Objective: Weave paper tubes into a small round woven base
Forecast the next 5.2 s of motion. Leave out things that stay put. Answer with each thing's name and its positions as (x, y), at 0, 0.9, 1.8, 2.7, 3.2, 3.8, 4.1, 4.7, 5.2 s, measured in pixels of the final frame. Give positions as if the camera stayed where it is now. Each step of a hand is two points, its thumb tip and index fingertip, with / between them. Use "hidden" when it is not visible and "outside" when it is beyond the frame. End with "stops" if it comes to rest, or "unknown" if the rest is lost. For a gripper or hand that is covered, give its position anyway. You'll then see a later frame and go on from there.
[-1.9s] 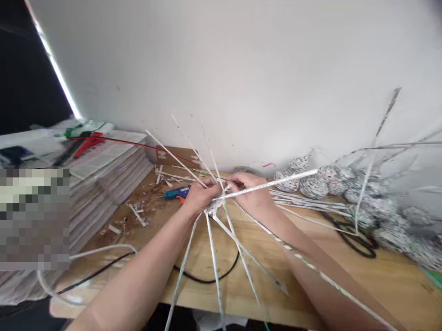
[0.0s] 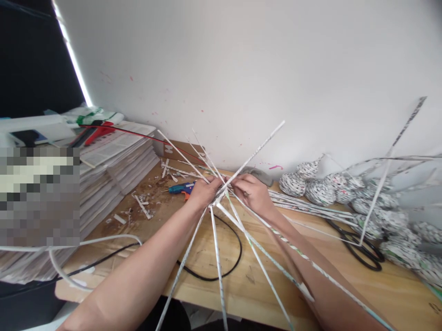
long bent paper tube: (328, 235) (337, 238) (354, 248) (340, 247) (343, 249) (341, 246) (342, 252) (346, 250) (346, 248)
left hand: (230, 177)/(227, 186) (235, 178)/(231, 183) (233, 177)/(231, 178) (236, 181)/(232, 182) (234, 179)/(232, 184) (233, 179)/(231, 183) (233, 179)/(231, 183) (239, 184)/(235, 183) (236, 181)/(232, 180)
right hand: (234, 186)/(225, 186) (232, 185)/(233, 187) (241, 179)/(234, 178) (238, 186)/(226, 181) (241, 186)/(228, 181) (241, 184)/(227, 182) (237, 184)/(228, 181) (238, 187)/(238, 190) (243, 185)/(240, 187)

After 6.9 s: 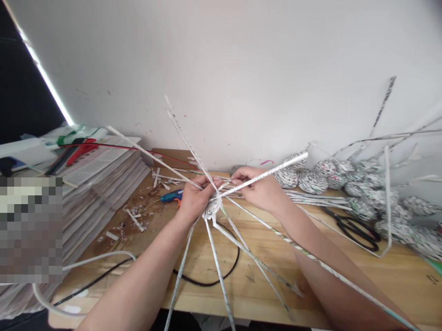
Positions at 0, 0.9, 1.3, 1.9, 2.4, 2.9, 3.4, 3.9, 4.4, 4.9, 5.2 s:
round woven paper base with spokes: (213, 207) (208, 207) (210, 208) (210, 209) (211, 209) (211, 207) (213, 204) (214, 205) (212, 208) (190, 219) (167, 234)
long bent paper tube: (343, 235) (329, 226) (334, 231) (339, 241) (337, 245) (343, 250) (346, 254) (332, 232) (346, 231) (363, 252) (351, 265)
left hand: (224, 183)/(221, 183) (224, 187)/(218, 187) (223, 187)/(219, 187) (225, 188)/(221, 189) (227, 190)/(222, 189) (222, 194)/(221, 190) (223, 192)/(221, 187) (225, 194)/(223, 187) (223, 198)/(221, 192) (203, 208)/(197, 203) (179, 215)/(174, 209)
right hand: (236, 182)/(232, 184) (238, 182)/(233, 187) (239, 185)/(235, 187) (240, 187)/(237, 188) (235, 187)/(233, 190) (237, 186)/(236, 187) (238, 187)/(237, 187) (238, 188)/(237, 190) (238, 191)/(237, 193) (233, 195)/(232, 198) (228, 194)/(228, 195)

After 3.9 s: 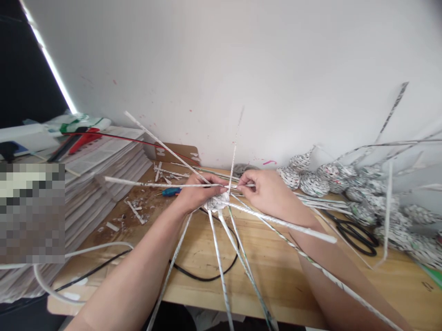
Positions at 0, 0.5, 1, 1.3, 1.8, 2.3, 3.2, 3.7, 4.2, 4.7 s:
round woven paper base with spokes: (217, 201) (214, 205) (192, 214) (170, 227) (129, 252) (113, 293) (108, 316) (123, 311) (122, 311) (121, 315)
blue hot glue gun: (171, 191) (171, 191) (171, 191) (171, 191) (171, 191) (173, 198) (173, 227) (193, 309) (200, 284) (204, 273)
long bent paper tube: (338, 234) (354, 234) (373, 256) (357, 267) (343, 274) (339, 310) stops
left hand: (228, 191)/(226, 184) (227, 195)/(224, 189) (207, 203)/(200, 198) (182, 209)/(177, 203) (142, 232)/(142, 223) (133, 263)/(137, 250) (125, 279)/(121, 268) (137, 270)/(136, 258) (138, 270)/(138, 261) (141, 274)/(138, 262)
right hand: (242, 186)/(240, 188) (242, 189)/(240, 191) (236, 192)/(235, 196) (230, 191)/(230, 193) (226, 192)/(224, 191) (176, 203)/(186, 203) (198, 216)/(197, 221) (220, 298)/(213, 280) (221, 289)/(216, 275) unknown

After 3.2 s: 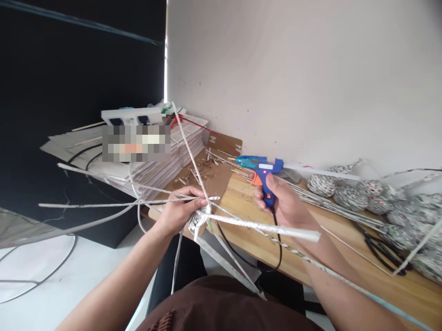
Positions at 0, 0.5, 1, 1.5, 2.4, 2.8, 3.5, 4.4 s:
round woven paper base with spokes: (200, 217) (206, 218) (206, 217) (207, 218) (201, 218) (193, 220) (189, 224) (236, 203)
blue hot glue gun: (263, 169) (269, 204) (264, 206) (266, 202) (269, 197) (228, 176) (220, 175) (218, 168)
long bent paper tube: (349, 246) (349, 246) (349, 246) (349, 246) (349, 246) (349, 246) (349, 246) (379, 251)
left hand: (209, 202)/(204, 198) (215, 200)/(211, 197) (217, 200)/(213, 198) (219, 201)/(214, 198) (211, 201)/(206, 197) (203, 203)/(198, 200) (199, 206)/(194, 202) (251, 193)/(244, 188)
right hand: (265, 175)/(256, 183) (272, 218)/(260, 219) (266, 223)/(258, 221) unknown

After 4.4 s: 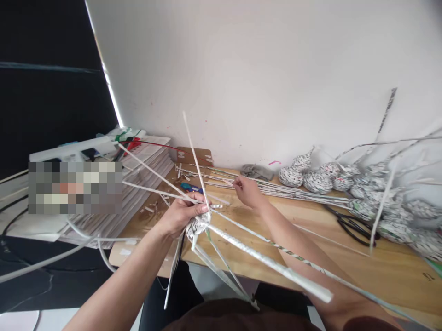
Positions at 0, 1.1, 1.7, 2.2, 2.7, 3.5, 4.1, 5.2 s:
round woven paper base with spokes: (198, 224) (215, 190) (216, 183) (215, 185) (218, 187) stops
long bent paper tube: (331, 240) (309, 215) (271, 200) (319, 191) (299, 192) (301, 199) (298, 194) (295, 193)
left hand: (210, 209)/(207, 204) (227, 181)/(224, 179) (225, 171)/(226, 169) (227, 173)/(223, 172) (226, 177)/(224, 175) (228, 177)/(225, 176) (229, 179)/(226, 177) (230, 181)/(227, 178)
right hand: (235, 185)/(232, 186) (242, 174)/(240, 181) (247, 168)/(246, 172) (248, 170)/(245, 172) (243, 173)/(241, 176) (243, 176)/(241, 177) (242, 179)/(238, 181) (240, 180)/(235, 182)

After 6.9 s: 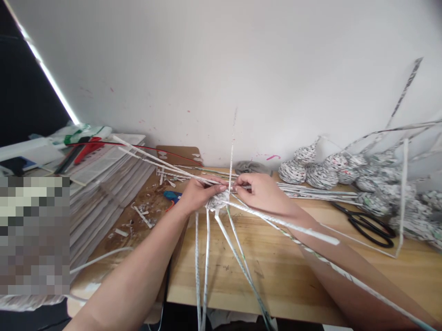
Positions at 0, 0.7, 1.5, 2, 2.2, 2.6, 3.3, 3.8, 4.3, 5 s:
round woven paper base with spokes: (218, 200) (218, 200) (217, 186) (221, 192) (219, 190) (220, 191) (225, 198) stops
long bent paper tube: (352, 239) (354, 242) (316, 210) (319, 216) (319, 214) (311, 209) (318, 208) (317, 203) (322, 207) (324, 203)
left hand: (228, 188)/(228, 185) (227, 188)/(227, 186) (216, 173)/(215, 175) (224, 183)/(224, 183) (223, 180)/(222, 179) (222, 179)/(220, 178) (227, 181)/(225, 183) (225, 181)/(222, 181) (226, 185)/(220, 183) (227, 188)/(221, 186)
right hand: (236, 187)/(234, 189) (235, 187)/(236, 190) (234, 172)/(220, 188) (226, 186)/(216, 191) (227, 180)/(212, 197) (223, 189)/(211, 195) (218, 194)/(218, 193) (231, 179)/(231, 182) (227, 182)/(229, 183) (225, 187)/(227, 190)

